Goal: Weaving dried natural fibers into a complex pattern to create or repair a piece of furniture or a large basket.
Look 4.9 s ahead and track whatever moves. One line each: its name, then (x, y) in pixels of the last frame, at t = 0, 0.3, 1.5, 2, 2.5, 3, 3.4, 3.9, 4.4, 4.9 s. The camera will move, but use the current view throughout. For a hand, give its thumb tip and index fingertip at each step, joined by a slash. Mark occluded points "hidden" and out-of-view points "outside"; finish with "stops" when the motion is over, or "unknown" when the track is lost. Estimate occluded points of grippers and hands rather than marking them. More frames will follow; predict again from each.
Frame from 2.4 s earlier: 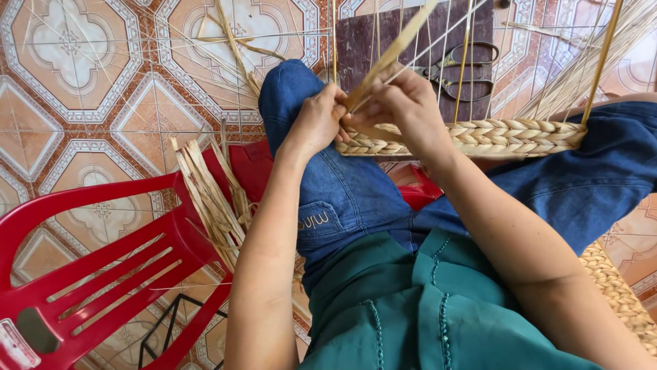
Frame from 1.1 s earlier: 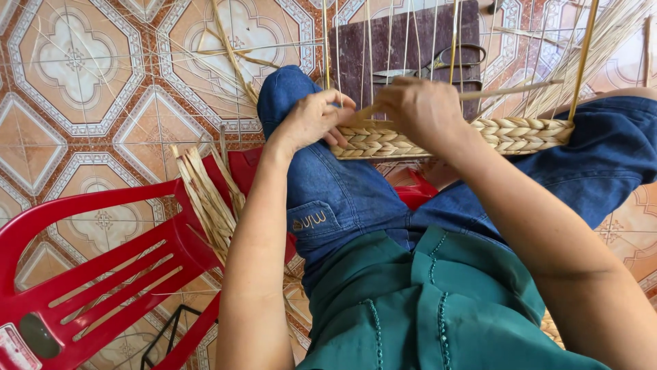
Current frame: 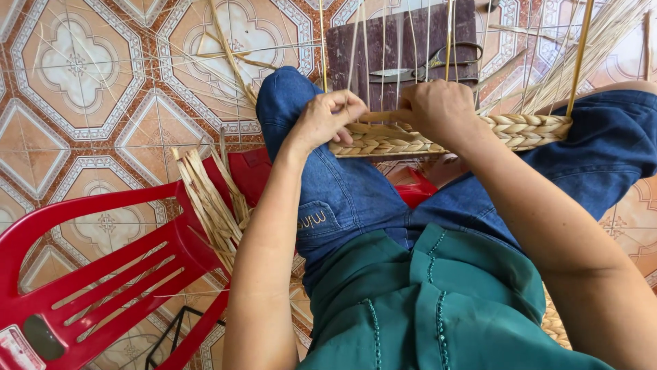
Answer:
short dried fiber strand: (441, 111) (441, 115) (399, 133) (399, 133) (399, 133) (421, 127) (416, 60) (413, 77) (430, 127) (414, 130)
flat dried fiber strand: (385, 131) (385, 131) (419, 71) (423, 110) (423, 124) (458, 116) (494, 107) (494, 107) (494, 107) (430, 151)
left hand: (358, 111)/(363, 110) (345, 98)/(344, 96) (358, 109)/(357, 104) (367, 119)/(372, 115) (360, 95)/(351, 88) (369, 109)/(371, 104) (376, 111)/(370, 111) (378, 117)/(382, 117) (380, 107)/(384, 107) (376, 101)/(374, 95)
right hand: (388, 119)/(412, 111) (389, 125)/(421, 117) (387, 63)/(386, 74) (411, 109)/(415, 93) (412, 127)/(434, 117) (418, 141)/(426, 133) (397, 110)/(395, 105) (396, 117)/(408, 108) (427, 128)/(445, 121) (419, 158)/(433, 148)

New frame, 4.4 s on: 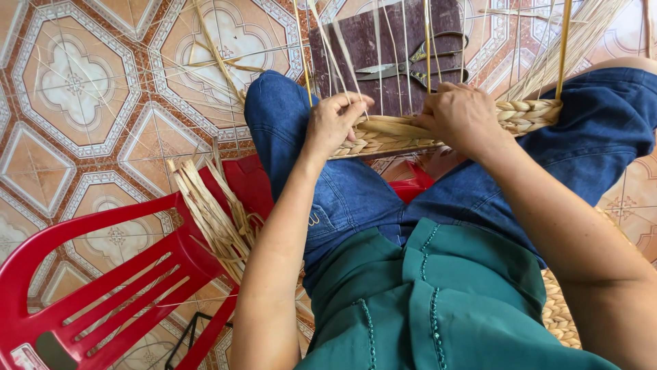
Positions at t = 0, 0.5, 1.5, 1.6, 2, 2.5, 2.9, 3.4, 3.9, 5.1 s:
short dried fiber strand: (416, 121) (396, 127) (396, 127) (396, 127) (396, 127) (396, 127) (416, 113) (424, 53) (442, 94) (442, 117)
flat dried fiber strand: (395, 129) (415, 147) (389, 47) (406, 68) (459, 113) (471, 120) (504, 114) (504, 114) (504, 114) (447, 90)
left hand: (365, 105)/(370, 104) (361, 98)/(359, 93) (368, 103)/(371, 96) (375, 105)/(378, 102) (381, 104)/(386, 102) (388, 100)/(383, 94) (390, 110)/(393, 107) (385, 108)/(386, 108) (391, 112)/(392, 113) (410, 114)/(405, 111)
right hand: (415, 121)/(433, 113) (407, 153)/(422, 141) (399, 98)/(401, 97) (395, 102)/(397, 94) (421, 117)/(438, 111) (428, 117)/(445, 110) (418, 123)/(426, 115) (398, 96)/(411, 99) (411, 92)/(409, 89) (425, 94)/(431, 86)

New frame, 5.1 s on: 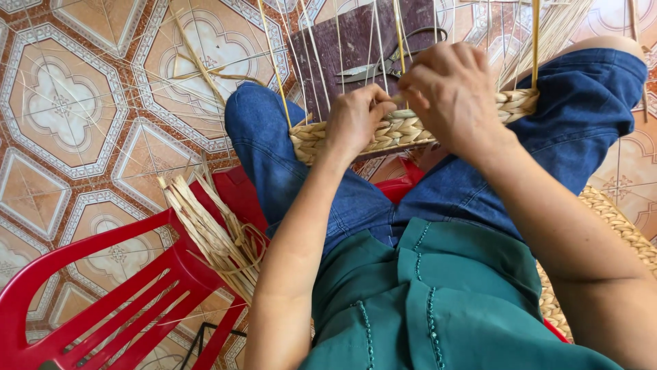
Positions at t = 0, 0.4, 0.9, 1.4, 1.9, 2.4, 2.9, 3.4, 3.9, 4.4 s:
short dried fiber strand: (400, 114) (400, 114) (400, 114) (400, 114) (400, 114) (417, 66) (417, 71) (418, 100) (429, 67) (407, 58)
flat dried fiber strand: (421, 87) (418, 51) (409, 51) (413, 68) (432, 99) (404, 120) (404, 120) (405, 137) (406, 157) (408, 181)
left hand: (393, 112)/(389, 108) (377, 105)/(375, 103) (376, 104)/(376, 100) (381, 100)/(382, 98) (392, 98)/(394, 99) (387, 96)/(390, 101) (384, 98)/(389, 98) (381, 93)/(373, 85) (402, 104)/(400, 103) (393, 94)/(390, 97)
right hand: (403, 91)/(410, 83) (396, 89)/(403, 96) (403, 91)/(402, 94) (425, 75)/(418, 84) (418, 99)/(425, 91) (419, 92)/(413, 89) (426, 92)/(398, 90) (436, 114)/(427, 101) (418, 103)/(419, 86) (408, 183)/(428, 169)

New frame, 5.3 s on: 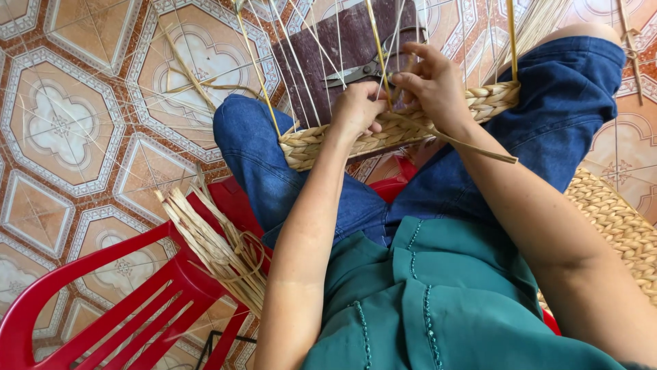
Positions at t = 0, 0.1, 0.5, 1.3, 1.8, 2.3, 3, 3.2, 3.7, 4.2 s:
short dried fiber strand: (409, 80) (415, 91) (430, 99) (429, 100) hidden hidden hidden (424, 105) (395, 82) (425, 98)
flat dried fiber strand: (457, 144) (457, 144) (457, 144) (457, 144) (447, 126) (408, 49) (447, 97) (460, 99) (491, 103) (428, 111)
left hand: (384, 103)/(386, 102) (384, 104)/(386, 101) (340, 99)/(339, 85) (370, 116)/(370, 101) (385, 100)/(389, 101) (383, 99)/(387, 99) (388, 89)/(391, 88) (401, 99)/(407, 94) (397, 94)/(398, 91) (413, 92)/(418, 89)
right hand: (401, 80)/(405, 54) (413, 81)/(415, 69) (455, 85)/(453, 82) (448, 104)/(455, 97) (431, 81)/(420, 76) (407, 80)/(407, 83) (437, 100)/(451, 91) (431, 110)/(433, 99) (412, 90)/(412, 80) (428, 95)/(439, 88)

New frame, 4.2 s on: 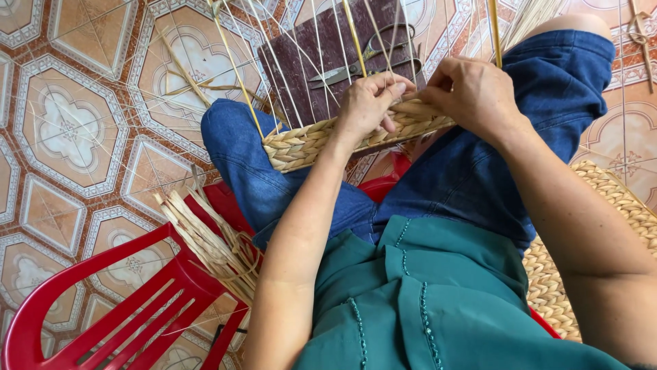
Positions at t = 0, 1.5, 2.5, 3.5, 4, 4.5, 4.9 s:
woven basket on wire frame: (386, 120) (379, 110) (385, 115) (381, 105) (376, 115) (377, 120) (377, 121)
long dried fiber strand: hidden (186, 232) (40, 301) (415, 153) (554, 98) stops
left hand: (405, 91)/(412, 87) (193, 229)/(192, 227) outside (377, 100)/(378, 94) (396, 88)/(392, 86) (393, 100)/(390, 96) (394, 84)/(392, 78)
right hand: (421, 93)/(433, 86) (442, 87)/(448, 85) (435, 84)/(438, 72) unknown

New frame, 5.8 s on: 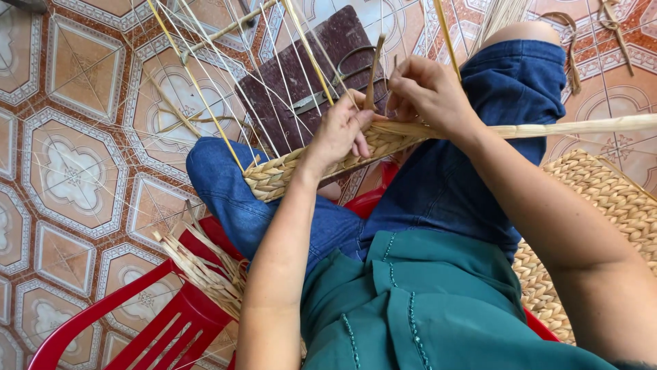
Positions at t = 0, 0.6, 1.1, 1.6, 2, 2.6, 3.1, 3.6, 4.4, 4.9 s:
flat dried fiber strand: (375, 72) (415, 104) (419, 108) (424, 112) (427, 116) (427, 116) (413, 109) (414, 74) (429, 95) (426, 95)
long dried fiber strand: (534, 129) (466, 142) (527, 128) (428, 52) (418, 49) (566, 75) (585, 149) (587, 138) (576, 129) (575, 130)
left hand: (372, 110)/(373, 106) (369, 96)/(372, 96) (388, 109)/(394, 98) (388, 106)/(387, 105) (391, 102)/(393, 99) (389, 91)/(398, 95) (370, 87)/(364, 72) (406, 96)/(403, 94) (414, 86)/(419, 87) (411, 84)/(415, 86)
right hand: (390, 88)/(390, 92) (425, 99)/(435, 88) (411, 119)/(409, 106) (407, 86)/(402, 78) (431, 80)/(425, 82) (442, 97)/(465, 87) (432, 113)/(439, 101) (432, 69)/(424, 61) (434, 95)/(450, 87) (441, 92)/(456, 86)

